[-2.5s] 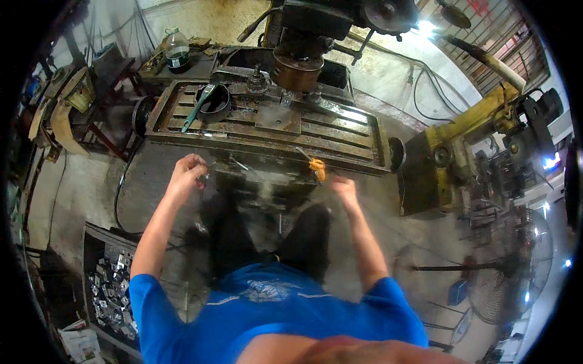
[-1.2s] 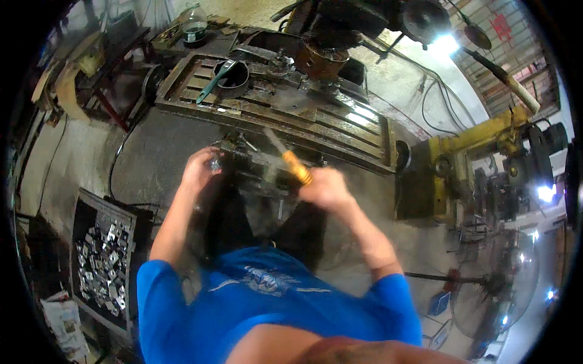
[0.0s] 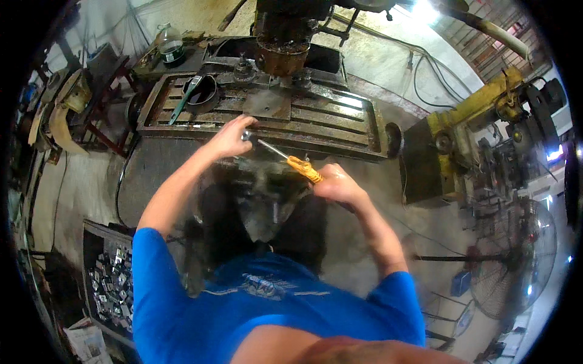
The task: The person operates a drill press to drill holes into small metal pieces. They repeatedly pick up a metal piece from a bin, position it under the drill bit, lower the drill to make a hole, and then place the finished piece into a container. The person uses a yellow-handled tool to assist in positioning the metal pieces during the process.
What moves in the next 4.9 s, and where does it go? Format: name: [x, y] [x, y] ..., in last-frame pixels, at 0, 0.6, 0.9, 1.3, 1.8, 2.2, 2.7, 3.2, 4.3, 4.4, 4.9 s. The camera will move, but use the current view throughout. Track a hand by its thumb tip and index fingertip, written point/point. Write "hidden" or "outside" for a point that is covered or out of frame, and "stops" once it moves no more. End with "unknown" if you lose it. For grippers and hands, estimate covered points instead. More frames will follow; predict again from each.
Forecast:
yellow air blow gun: [300, 166] [305, 123] [301, 120] [310, 145] [309, 154] stops
drill press feed lever: [483, 27] [483, 27] [483, 27] [483, 27] [483, 27] [483, 27] [481, 38] [450, 61] [441, 69] stops
small metal block: [247, 136] [268, 99] [262, 95] [254, 96] [264, 91] [272, 87] stops
left hand: [247, 141]/[255, 124] [259, 107]/[264, 88] [256, 101]/[256, 88] [249, 105]/[249, 90] [256, 99]/[260, 87] [269, 95]/[266, 86] [274, 93]/[268, 82] [271, 94]/[263, 83] [271, 94]/[264, 82] [269, 93]/[264, 81] [181, 104]/[182, 85]
right hand: [318, 189]/[321, 189] [314, 142]/[321, 149] [311, 140]/[316, 148] [314, 157]/[311, 155] [331, 182]/[330, 173] [374, 169]/[368, 159] [530, 77]/[516, 53] [486, 113]/[480, 104] [460, 124]/[464, 116] stops

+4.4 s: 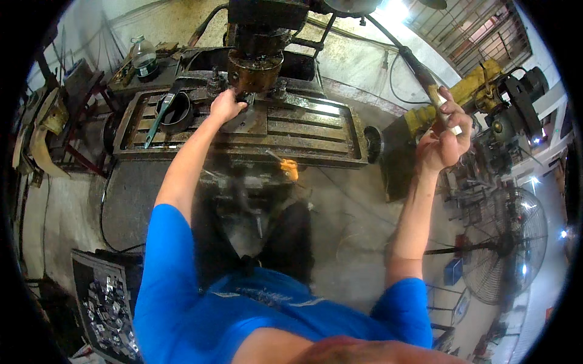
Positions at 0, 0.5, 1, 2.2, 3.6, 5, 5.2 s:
green-handled brush: [159, 120] [162, 114] [196, 117] [225, 124] [236, 121] [237, 107] [213, 105]
drill press feed lever: [425, 77] [421, 74] [422, 76] [409, 86] [412, 76] [458, 26] [462, 31]
left hand: [245, 106]/[239, 94] [157, 124]/[157, 104] [180, 129]/[183, 127] [204, 134]/[207, 133] [219, 133]/[220, 126] [226, 120]/[226, 113] [200, 123]/[199, 113]
right hand: [444, 131]/[448, 122] [444, 134]/[448, 123] [442, 130]/[449, 120] [426, 141]/[426, 138] [431, 137]/[433, 132] [511, 46]/[500, 35] [506, 50]/[498, 33]

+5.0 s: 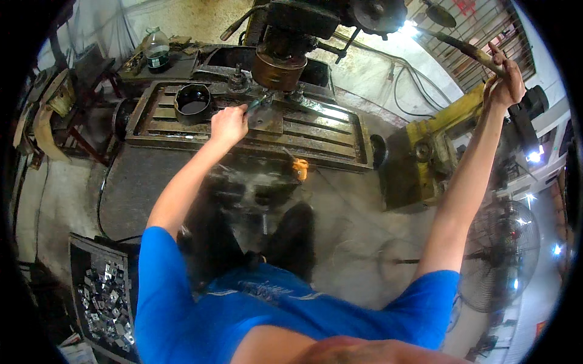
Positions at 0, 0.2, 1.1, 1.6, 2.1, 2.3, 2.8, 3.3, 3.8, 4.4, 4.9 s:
yellow air blow gun: [300, 166] [300, 166] [297, 165] [298, 181] [277, 108] [276, 128] [251, 208] [245, 208] [247, 215] [235, 231] [205, 207]
green-handled brush: [256, 105] [234, 100] [178, 108] stops
drill press feed lever: [466, 48] [472, 55] [477, 53] stops
small metal block: hidden hidden hidden hidden hidden hidden hidden hidden hidden [87, 265] [150, 190]
left hand: [245, 116]/[244, 109] [220, 115]/[220, 106] [203, 139]/[199, 123] [295, 189]/[295, 185] [240, 171]/[242, 171] [223, 172]/[226, 171] [208, 177]/[213, 169] [90, 274]/[85, 266] [101, 283]/[94, 283] [91, 272]/[85, 265] [153, 199]/[148, 194]
right hand: [512, 69]/[503, 59] [507, 73]/[501, 57] [299, 181]/[296, 176] [306, 205]/[309, 192] [283, 125]/[287, 123] [285, 149]/[291, 145] [277, 221]/[277, 218] [271, 223]/[260, 219] [272, 228]/[261, 223] [260, 243]/[245, 232] [234, 222]/[236, 216]

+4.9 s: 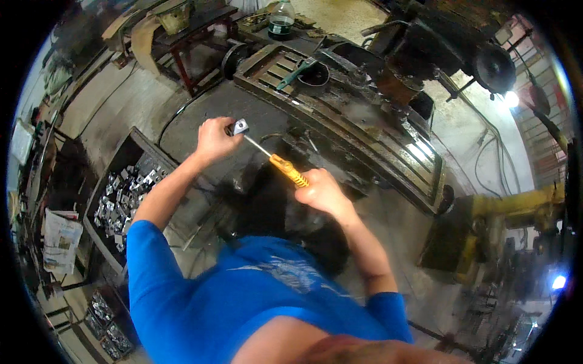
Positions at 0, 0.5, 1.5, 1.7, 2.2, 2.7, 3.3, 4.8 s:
yellow air blow gun: [283, 167] [349, 175] [393, 163] [398, 162] [378, 178] stops
drill press feed lever: [550, 125] [550, 125] [550, 125] [550, 125] [550, 125] [550, 125] [525, 158] [511, 157]
small metal block: [239, 127] [319, 127] [371, 105] [373, 106] stops
left hand: [237, 136]/[234, 130] [311, 126]/[309, 131] [366, 113]/[352, 106] [370, 114]/[356, 107] [374, 111]/[361, 103] [368, 110]/[366, 96] [369, 111]/[365, 97] [354, 109]/[356, 98]
right hand: [303, 193]/[306, 190] [350, 206]/[351, 205] [387, 189]/[389, 193] [387, 186]/[384, 186] [383, 200]/[385, 193] unknown

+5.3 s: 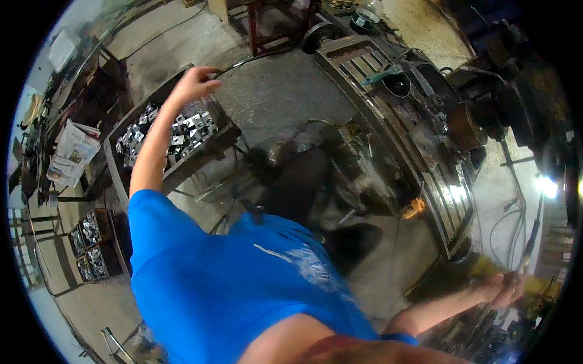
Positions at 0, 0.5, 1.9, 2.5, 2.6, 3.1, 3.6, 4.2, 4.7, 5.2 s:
yellow air blow gun: [414, 207] [414, 207] [414, 207] [414, 207] [414, 207] [414, 207] [422, 208] [431, 184] [438, 159] [342, 177]
drill press feed lever: [528, 250] [526, 237] [538, 244] [554, 245] [561, 246] hidden hidden hidden hidden hidden
small metal block: hidden [153, 108] [289, 83] [305, 81] [304, 80] [285, 96] [276, 112] [259, 112] [305, 102] [335, 124]
left hand: [219, 84]/[221, 74] [151, 115]/[150, 103] [289, 73]/[292, 76] [306, 89]/[308, 75] [302, 87]/[304, 73] [288, 84]/[286, 86] [278, 101]/[280, 107] [261, 101]/[265, 106] [303, 99]/[305, 103] [331, 117]/[336, 122]

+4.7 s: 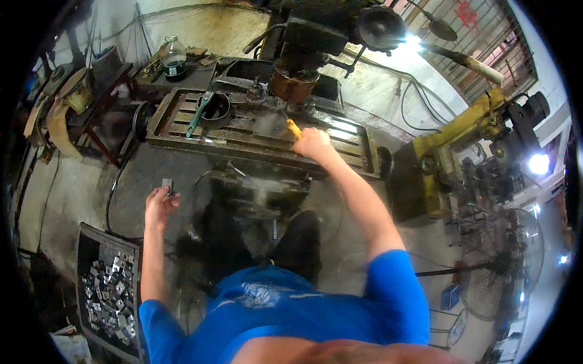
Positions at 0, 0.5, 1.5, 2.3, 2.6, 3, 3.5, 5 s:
yellow air blow gun: [293, 127] [235, 214] [291, 176] [309, 147] [310, 166] [306, 175] stops
drill press feed lever: [465, 61] [465, 61] [465, 61] [465, 61] [465, 61] [465, 61] [465, 61] [434, 99]
small metal block: [168, 187] [201, 180] [234, 148] [268, 121] [278, 113] stops
left hand: [165, 186]/[169, 187] [194, 179]/[201, 178] [241, 151]/[230, 148] [271, 130]/[257, 126] [282, 123]/[267, 120] [283, 121]/[268, 119] [274, 117]/[266, 103] [278, 117]/[265, 108]
right hand: [300, 144]/[306, 142] [256, 234]/[261, 229] [308, 197]/[310, 196] [319, 169]/[317, 173] [314, 181]/[311, 179] [312, 189]/[313, 184] [454, 117]/[453, 97] [456, 133]/[456, 121]

